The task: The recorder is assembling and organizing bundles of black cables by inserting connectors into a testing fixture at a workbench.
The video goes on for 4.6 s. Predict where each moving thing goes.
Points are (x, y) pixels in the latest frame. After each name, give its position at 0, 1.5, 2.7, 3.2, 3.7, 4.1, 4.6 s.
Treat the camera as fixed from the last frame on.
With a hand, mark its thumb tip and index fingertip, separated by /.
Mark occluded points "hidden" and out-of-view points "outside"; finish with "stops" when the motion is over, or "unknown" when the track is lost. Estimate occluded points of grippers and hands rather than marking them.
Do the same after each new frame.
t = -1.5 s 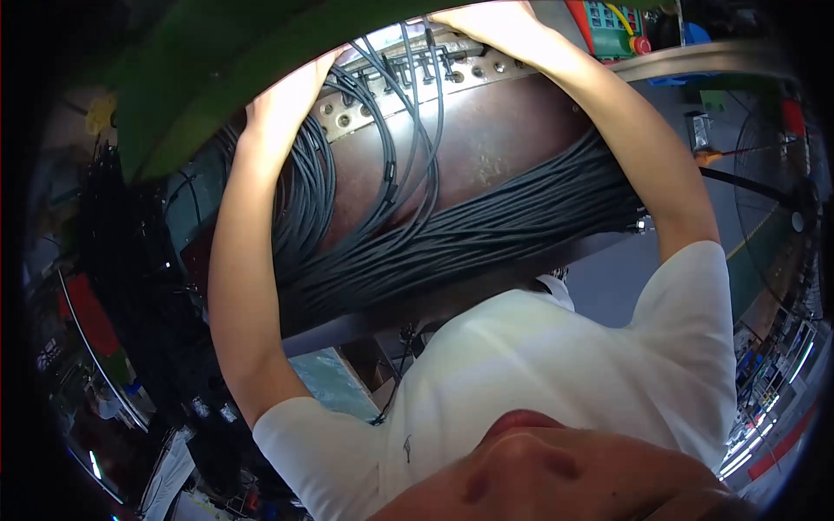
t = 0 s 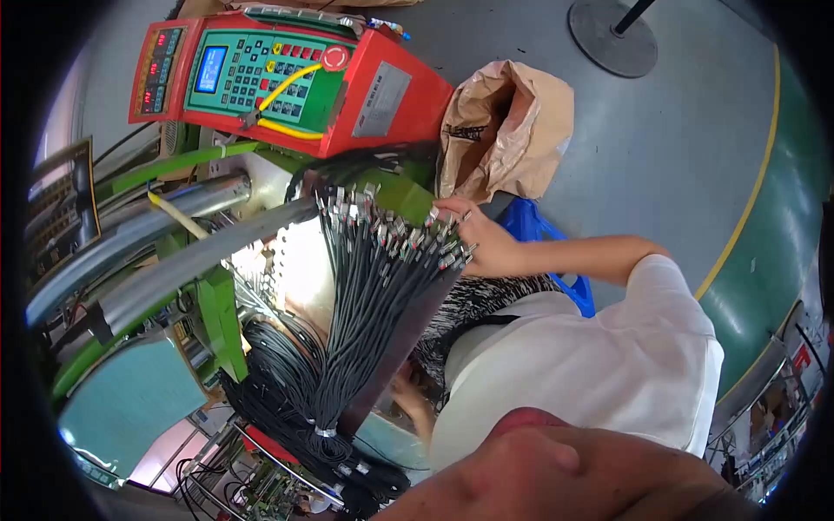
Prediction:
brown paper sack: (508, 130) (502, 129) (389, 215) stops
metal connector fixture bar: hidden hidden hidden (306, 275) (301, 300) stops
black cables with connectors: hidden hidden hidden hidden hidden (397, 309) (328, 344)
left hand: (399, 368)/(403, 361) (502, 211)/(499, 205) (375, 362)/(338, 323) (340, 378)/(328, 367) (342, 378)/(335, 371) (394, 296)/(416, 304) (344, 354)/(359, 346)
right hand: (449, 259)/(435, 213) (553, 101)/(563, 75) (303, 289)/(287, 281) (313, 265)/(312, 244) (351, 211)/(346, 197) (505, 159)/(524, 144) (312, 350)/(324, 350)

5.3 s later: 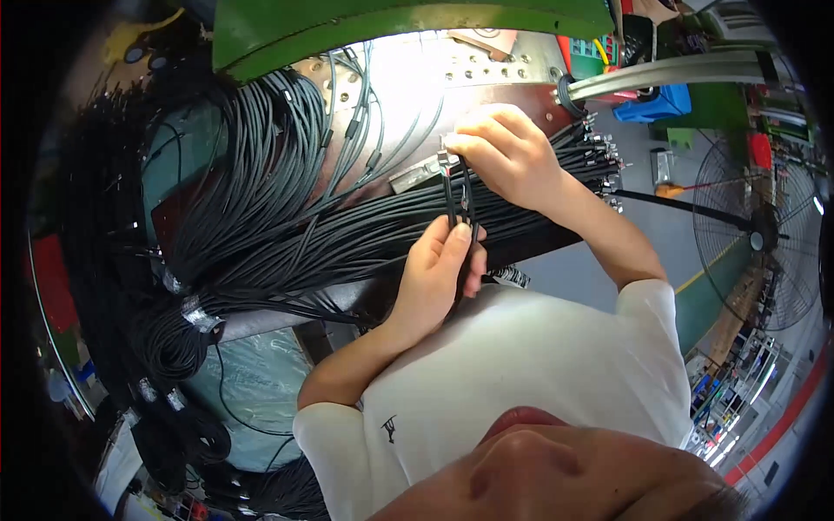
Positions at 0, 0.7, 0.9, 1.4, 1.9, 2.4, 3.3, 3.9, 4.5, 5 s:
metal connector fixture bar: (437, 167) (460, 154) (462, 155) (470, 156) (454, 158) (453, 157) (468, 155) (472, 152) (467, 153) (482, 153)
black cables with connectors: (414, 133) (414, 133) (414, 133) (414, 133) (414, 133) (414, 133) (414, 133) (414, 133) (414, 133) (435, 83)
black cables with connectors: (459, 208) (433, 210) (435, 212) (452, 217) (455, 206) (462, 197) (487, 205) (490, 205) (494, 211) (494, 214)
left hand: (455, 221)/(475, 228) (432, 219)/(464, 223) (432, 219)/(463, 220) (458, 227)/(478, 232) (462, 207)/(466, 168) (439, 180)/(466, 183) (436, 192)/(463, 205) (499, 188)/(514, 219) (402, 160)/(403, 142) (420, 22)/(443, 34)
right hand: (464, 157)/(460, 138) (450, 175)/(445, 166) (457, 171)/(447, 159) (481, 205)/(468, 192) (472, 162)/(471, 154) (467, 163)/(470, 155) (498, 155)/(504, 146) (505, 160)/(500, 145) (512, 156)/(512, 146) (485, 29)/(480, 24)

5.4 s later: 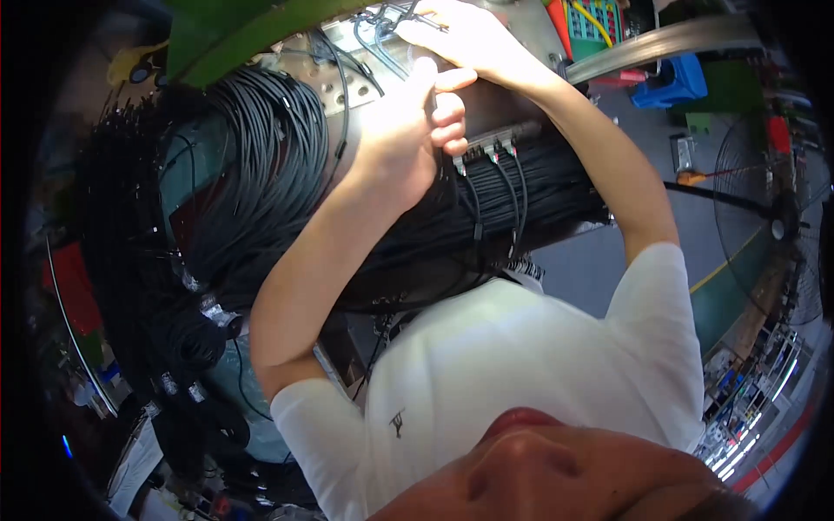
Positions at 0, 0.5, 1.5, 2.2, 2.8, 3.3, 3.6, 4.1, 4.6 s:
metal connector fixture bar: (480, 146) (480, 146) (393, 31) (398, 34) (386, 37) hidden hidden hidden hidden
metal connector fixture bar: (375, 29) (424, 93) (442, 88) (442, 88) (442, 88) (442, 88) (442, 88) (442, 88) (421, 88)
black cables with connectors: (388, 65) (387, 156) stops
black cables with connectors: (495, 206) (495, 206) (419, 126) (418, 128) (419, 133) (383, 143) stops
black plastic molding runner: (397, 21) (430, 105) (451, 99) stops
left hand: (422, 67)/(457, 84) (167, 210)/(205, 209) (360, 35)/(365, 19) (353, 37)/(353, 13) (354, 32)/(336, 15) (367, 316)/(362, 302) (350, 298)/(343, 281) (347, 285)/(340, 267) (528, 246)/(516, 175)
right hand: (425, 28)/(421, 21) (472, 118)/(470, 91) (420, 23)/(420, 32) (441, 22)/(444, 22) (448, 28)/(446, 15) (609, 221)/(614, 205) (553, 234)/(554, 217) (555, 225)/(556, 207) (474, 108)/(487, 68)

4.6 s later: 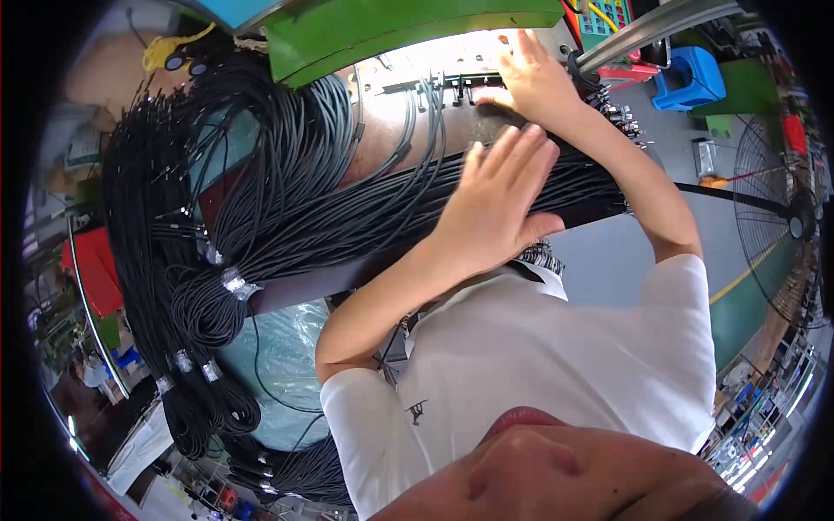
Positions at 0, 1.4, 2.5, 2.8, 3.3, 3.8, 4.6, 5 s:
metal connector fixture bar: (440, 78) (485, 140) (473, 142) (481, 141) (482, 136) (490, 132) stops
black cables with connectors: hidden (512, 182) (470, 193) (486, 196) (493, 192) (505, 188) (517, 194) (523, 182)
left hand: (543, 225)/(530, 155) (522, 199)/(536, 191) (469, 199)/(496, 212) (463, 201)/(483, 197) (505, 203)/(526, 214) (508, 186)/(517, 204) (524, 160)/(538, 200) (508, 217)/(508, 196)
right hand: (490, 96)/(502, 59) (523, 124)/(513, 115) (486, 151)/(478, 138) (510, 143)/(497, 130) (509, 138)/(500, 128) (531, 127)/(531, 115) (534, 144)/(526, 132) (541, 131)/(537, 124)

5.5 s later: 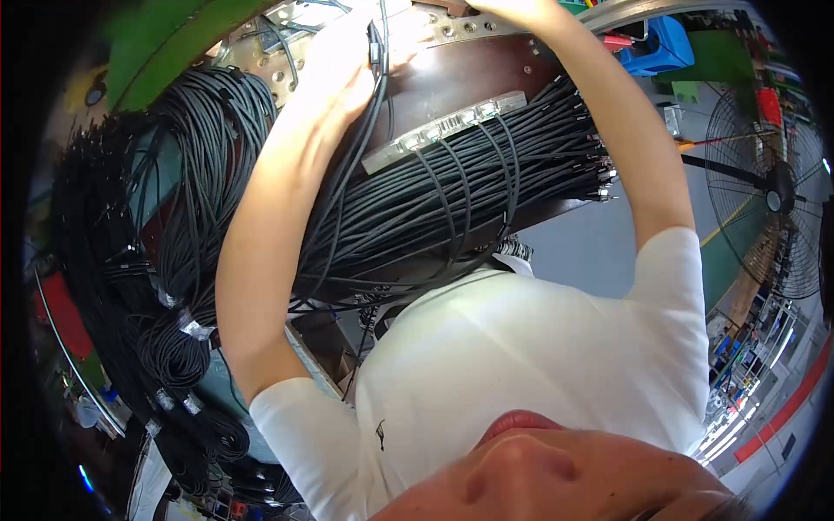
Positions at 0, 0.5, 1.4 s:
metal connector fixture bar: (443, 130) (443, 130) (328, 48)
black cables with connectors: (374, 85) (362, 63) (352, 145)
black cables with connectors: (480, 189) (480, 189) (424, 138)
left hand: (379, 28)/(381, 28) (363, 54)/(396, 71) (432, 128)/(458, 149)
right hand: outside outside (421, 71)/(411, 52)

